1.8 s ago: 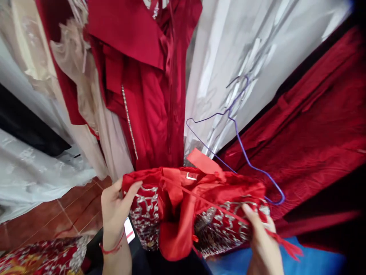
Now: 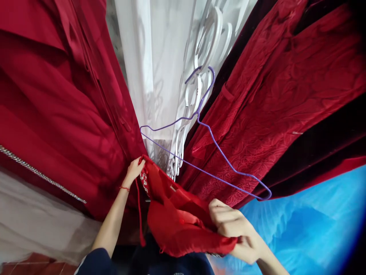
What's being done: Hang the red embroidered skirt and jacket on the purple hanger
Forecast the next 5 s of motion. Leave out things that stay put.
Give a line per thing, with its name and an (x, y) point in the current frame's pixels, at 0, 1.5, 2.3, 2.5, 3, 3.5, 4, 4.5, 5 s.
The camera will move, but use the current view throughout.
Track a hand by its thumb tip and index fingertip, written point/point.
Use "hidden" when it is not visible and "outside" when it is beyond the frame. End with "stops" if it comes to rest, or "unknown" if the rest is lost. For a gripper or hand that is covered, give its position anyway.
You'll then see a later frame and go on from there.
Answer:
red embroidered skirt: (180, 214) (181, 171) (209, 182) (213, 185) (216, 174) (203, 174) (192, 169) (197, 175) (201, 172)
purple wire hanger: (198, 141) (198, 141) (205, 135) (207, 137) (206, 136) (198, 134) (202, 128) (204, 128) (206, 128)
left hand: (142, 159)/(143, 162) (149, 114)/(144, 115) (175, 140)/(172, 134) (171, 141)/(169, 135) (171, 140)/(166, 136) (169, 139)/(162, 131) (148, 135)/(143, 134) (143, 156)/(137, 146) (164, 171)/(157, 162)
right hand: (226, 238)/(228, 243) (231, 185)/(223, 183) (277, 170)/(270, 171) (293, 159)/(288, 161) (312, 141)/(300, 142) (225, 144)/(219, 140) (193, 146)/(194, 147) (163, 144)/(157, 136) (154, 134)/(146, 125)

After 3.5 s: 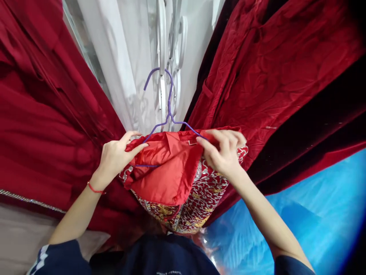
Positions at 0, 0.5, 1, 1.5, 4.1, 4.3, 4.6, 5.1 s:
red embroidered skirt: (180, 180) (168, 175) (173, 181) (178, 177) (155, 226) (147, 228) (153, 240) (182, 249)
purple wire hanger: (172, 137) (170, 132) (170, 133) (176, 132) hidden (187, 138) stops
left hand: (145, 145)/(139, 136) (118, 143)/(114, 142) (115, 166)/(110, 156) (144, 178)/(138, 169) (155, 260)/(154, 261) unknown
right hand: (202, 146)/(195, 142) (169, 150)/(172, 151) (140, 150)/(132, 143) (128, 141)/(118, 133) (171, 230)/(170, 231) (165, 228)/(168, 232) (162, 226)/(174, 231) (206, 228)/(191, 223)

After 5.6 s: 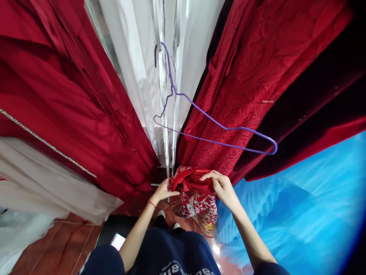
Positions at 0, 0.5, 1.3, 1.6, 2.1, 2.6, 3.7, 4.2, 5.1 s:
red embroidered skirt: (193, 197) (177, 177) (163, 168) (169, 164) (169, 163) (175, 158) (178, 154) (184, 154) (203, 149)
left hand: (176, 189)/(175, 180) (146, 139)/(147, 141) (152, 126)/(156, 122) (146, 132)/(146, 132) (144, 133)/(146, 132) (141, 126)/(142, 128) (142, 120)/(142, 114) (156, 129)/(154, 120) (143, 130)/(150, 128)
right hand: (211, 178)/(200, 181) (198, 198)/(199, 187) (189, 170)/(195, 177) (192, 170)/(209, 168) (192, 150)/(197, 154) (206, 141)/(207, 140) (230, 139)/(231, 140) (234, 137)/(235, 137) (272, 109)/(276, 112)

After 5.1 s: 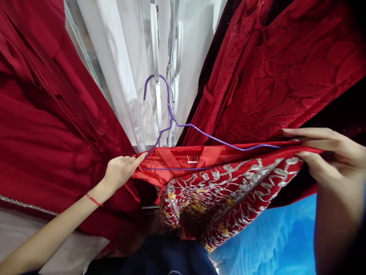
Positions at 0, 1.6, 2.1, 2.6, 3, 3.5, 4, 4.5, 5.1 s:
red embroidered skirt: (212, 191) (165, 199) (165, 212) (159, 197) (155, 196) (150, 196) (161, 183) (164, 185) (160, 188)
purple wire hanger: (182, 141) (169, 147) (169, 144) (167, 134) stops
left hand: (135, 160)/(143, 156) (104, 163)/(109, 152) (107, 161)/(113, 150) (111, 167)/(112, 149) (113, 152)/(117, 150) (135, 154)/(135, 149) (137, 155)/(136, 155) (137, 157)/(136, 155) (137, 157)/(133, 158)

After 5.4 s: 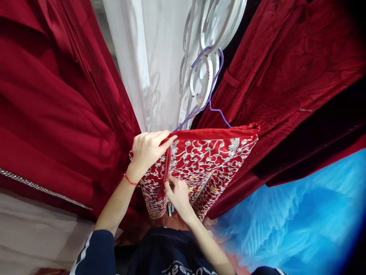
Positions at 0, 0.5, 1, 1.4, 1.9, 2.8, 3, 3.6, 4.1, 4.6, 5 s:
red embroidered skirt: (193, 168) (194, 168) (194, 166) (195, 167) (194, 167) (195, 170) (195, 167) (195, 174) (196, 176) (190, 175) (190, 175)
left hand: (176, 138)/(168, 138) (176, 139)/(168, 139) (176, 139)/(168, 138) (175, 138)/(168, 140) (177, 139)/(167, 141) (176, 140)/(169, 139) (176, 139)/(168, 138) (176, 139)/(168, 139) (172, 141)/(168, 132) (163, 175)/(158, 175) (162, 172)/(162, 171)
right hand: (166, 180)/(169, 188) (166, 171)/(165, 177) (169, 176)/(166, 181) (167, 173)/(166, 181) (171, 173)/(170, 181) (172, 172)/(169, 174) (170, 172)/(169, 174) (167, 171)/(168, 174) (166, 169)/(166, 172) (163, 171)/(162, 171) (163, 172)/(161, 171)

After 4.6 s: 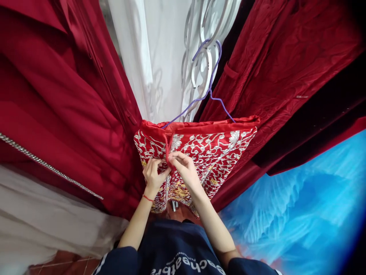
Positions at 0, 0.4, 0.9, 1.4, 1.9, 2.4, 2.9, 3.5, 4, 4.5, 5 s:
red embroidered skirt: (193, 162) (193, 162) (194, 163) (195, 159) (194, 159) (195, 156) (191, 157) (195, 154) (195, 155) (196, 155) (195, 160)
left hand: (168, 164)/(163, 164) (167, 161)/(167, 161) (167, 161)/(169, 160) (152, 146)/(156, 147) (171, 146)/(171, 144) (170, 141)/(167, 141) (167, 147)/(168, 148) (170, 149)/(165, 157) (166, 150)/(162, 156) (172, 154)/(171, 149) (163, 147)/(164, 147)
right hand: (169, 157)/(167, 158) (169, 157)/(167, 158) (172, 138)/(168, 139) (177, 148)/(177, 151) (172, 157)/(174, 159) (172, 163)/(174, 161) (180, 109)/(172, 107) (171, 145)/(176, 156) (178, 162)/(180, 163) (174, 154)/(170, 142) (185, 145)/(185, 146)

